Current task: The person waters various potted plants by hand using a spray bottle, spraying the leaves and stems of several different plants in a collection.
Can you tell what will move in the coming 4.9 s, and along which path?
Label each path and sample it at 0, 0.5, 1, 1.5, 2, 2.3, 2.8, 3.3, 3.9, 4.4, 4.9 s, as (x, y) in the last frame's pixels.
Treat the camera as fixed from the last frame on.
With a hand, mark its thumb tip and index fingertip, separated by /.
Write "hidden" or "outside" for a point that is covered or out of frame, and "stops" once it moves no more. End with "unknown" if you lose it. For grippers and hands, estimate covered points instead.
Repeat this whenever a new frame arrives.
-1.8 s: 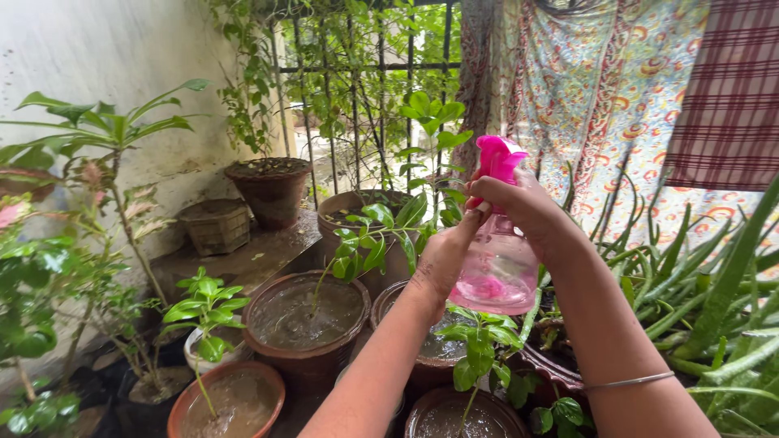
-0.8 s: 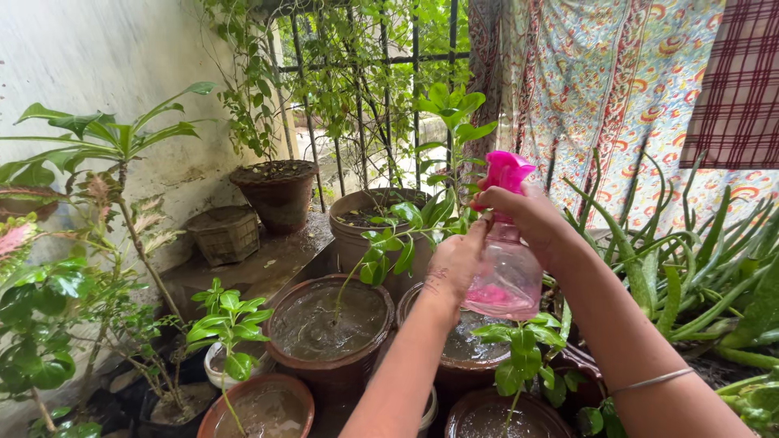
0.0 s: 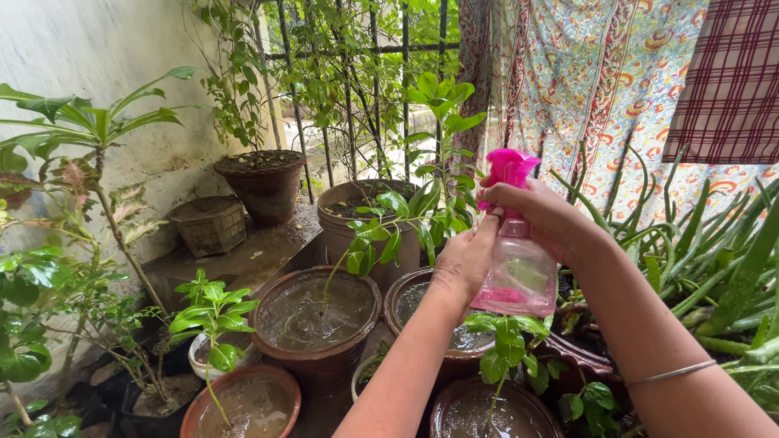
pink spray bottle: (514, 246) (520, 252) (524, 257) (503, 273) (459, 281) (444, 292) (397, 312) (320, 352) (300, 354) (259, 368) (259, 393)
left hand: (494, 214)/(496, 248) (502, 217)/(507, 243) (500, 221)/(508, 252) (483, 239)/(481, 270) (437, 251)/(436, 276) (419, 263)/(421, 293) (376, 284)/(378, 312) (291, 323)/(298, 341) (269, 325)/(277, 350) (226, 335)/(238, 361) (216, 353)/(236, 381)
right hand: (487, 196)/(483, 186) (494, 206)/(489, 199) (488, 213)/(490, 212) (466, 231)/(467, 230) (425, 241)/(420, 243) (404, 253)/(402, 251) (361, 272)/(354, 271) (278, 315)/(271, 312) (254, 317)/(255, 314) (221, 330)/(219, 329) (213, 355)/(209, 356)

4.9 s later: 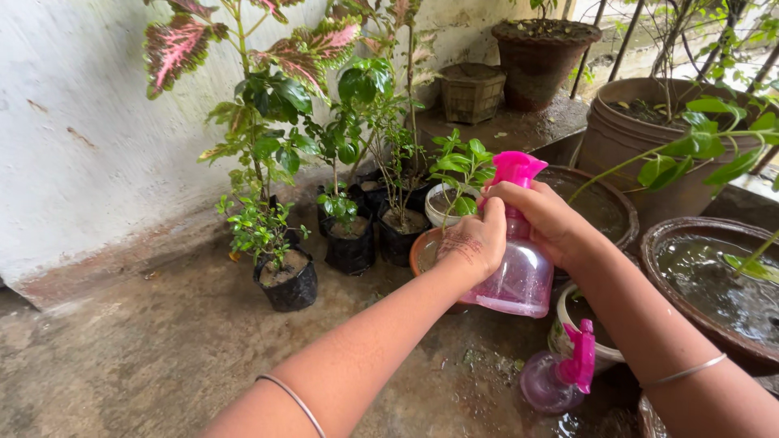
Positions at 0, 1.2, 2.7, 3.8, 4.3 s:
pink spray bottle: (514, 246) (518, 252) (534, 244) (549, 255) (550, 260)
left hand: (494, 193)/(486, 228) (500, 203)/(489, 231) (545, 223)/(528, 235) (559, 230)/(566, 243) (561, 237)/(564, 250)
right hand: (493, 193)/(486, 193) (498, 202)/(490, 206) (510, 186)/(513, 182) (527, 202)/(518, 203) (525, 207)/(519, 202)

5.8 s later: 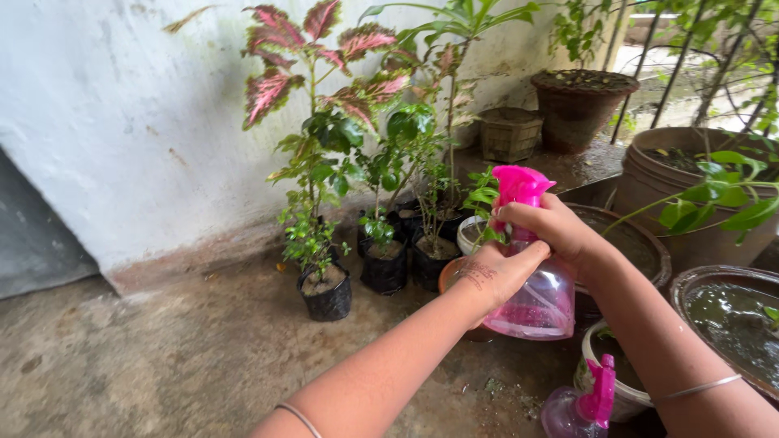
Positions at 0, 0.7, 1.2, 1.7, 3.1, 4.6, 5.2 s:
pink spray bottle: (527, 262) (509, 223) (511, 189) (505, 172) (446, 101) (439, 100) (454, 110)
left hand: (549, 247)/(530, 250) (534, 211)/(507, 219) (532, 167)/(530, 178) (526, 157)/(513, 173) (449, 78)/(444, 115) (430, 78)/(432, 99) (457, 87)/(444, 108)
right hand: (500, 212)/(495, 210) (485, 170)/(482, 163) (491, 124)/(492, 127) (484, 111)/(491, 99) (422, 35)/(436, 25) (423, 27)/(439, 18) (435, 44)/(436, 36)

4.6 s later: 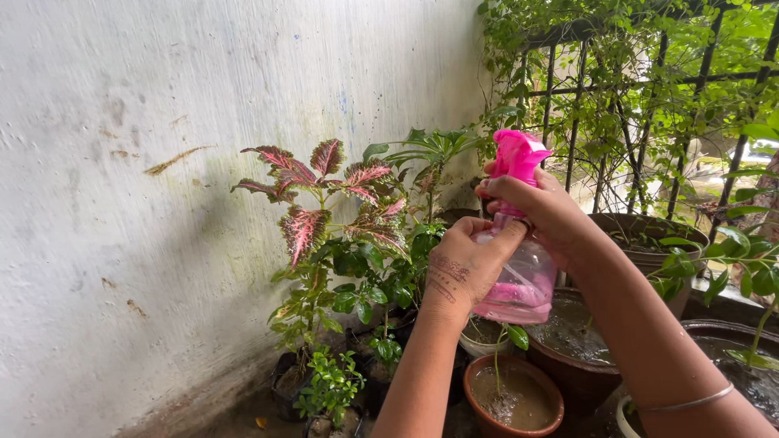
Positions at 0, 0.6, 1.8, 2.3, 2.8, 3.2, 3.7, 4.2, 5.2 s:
pink spray bottle: (516, 241) (533, 249) (488, 277) (529, 283) (566, 276) (586, 277) (595, 278) (622, 294) (586, 320)
left hand: (524, 228)/(498, 238) (554, 235)/(510, 244) (510, 266)/(466, 260) (549, 266)/(502, 257) (587, 263)/(535, 256) (608, 264)/(557, 257) (612, 262)/(575, 272) (638, 275)/(579, 264) (598, 301)/(557, 318)
right hand: (495, 182)/(489, 170) (509, 196)/(492, 185) (458, 234)/(438, 233) (496, 241)/(480, 229) (532, 238)/(515, 226) (553, 241)/(534, 228) (564, 243)/(547, 228) (590, 258)/(565, 245) (548, 285)/(529, 277)

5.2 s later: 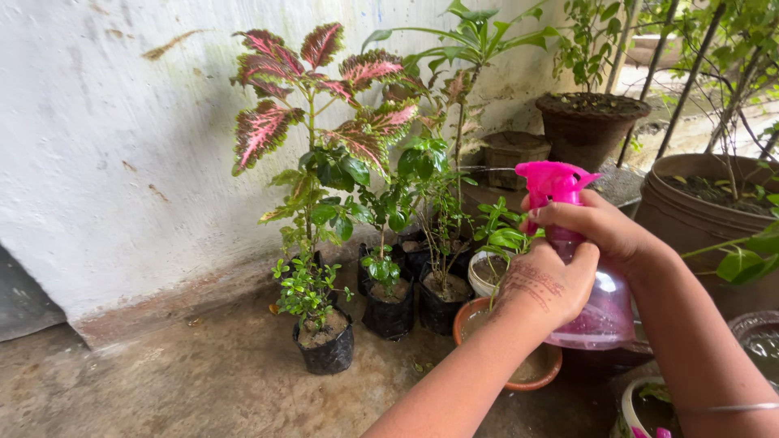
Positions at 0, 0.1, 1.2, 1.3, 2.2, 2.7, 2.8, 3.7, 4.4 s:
pink spray bottle: (577, 265) (573, 265) (458, 268) (457, 272) (392, 276) (370, 287) (367, 290) (375, 313) (394, 325)
left hand: (592, 243)/(547, 258) (592, 243)/(544, 251) (466, 241)/(463, 255) (463, 246)/(462, 262) (395, 250)/(388, 276) (370, 261)/(368, 287) (366, 264)/(366, 289) (371, 284)/(363, 308) (384, 292)/(376, 319)
right hand: (540, 215)/(526, 204) (539, 213)/(524, 202) (429, 221)/(424, 219) (423, 226)/(420, 226) (356, 238)/(352, 229) (330, 250)/(327, 242) (329, 253)/(329, 250) (335, 281)/(333, 276) (345, 298)/(343, 294)

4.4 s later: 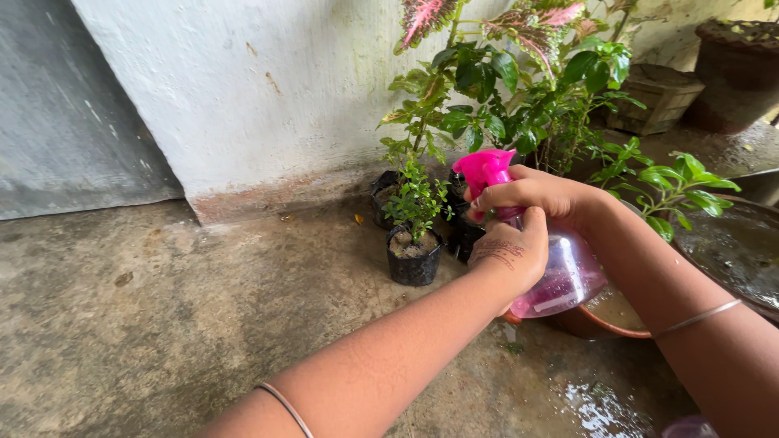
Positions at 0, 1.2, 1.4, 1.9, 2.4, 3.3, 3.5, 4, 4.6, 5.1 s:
pink spray bottle: (531, 241) (563, 115) (566, 106) (520, 105) (520, 89) (577, 11) (568, 35) (543, 32) (599, 48) (663, 57)
left hand: (534, 205)/(500, 233) (586, 84)/(567, 124) (585, 76)/(575, 109) (541, 77)/(528, 108) (529, 51)/(535, 80) outside outside/(598, 20) outside/(575, 17) (644, 9)/(633, 41) (713, 27)/(694, 51)
right hand: (484, 204)/(474, 202) (549, 38)/(532, 33) (561, 26)/(536, 25) (517, 20)/(501, 16) outside/(501, 8) outside outside outside outside outside

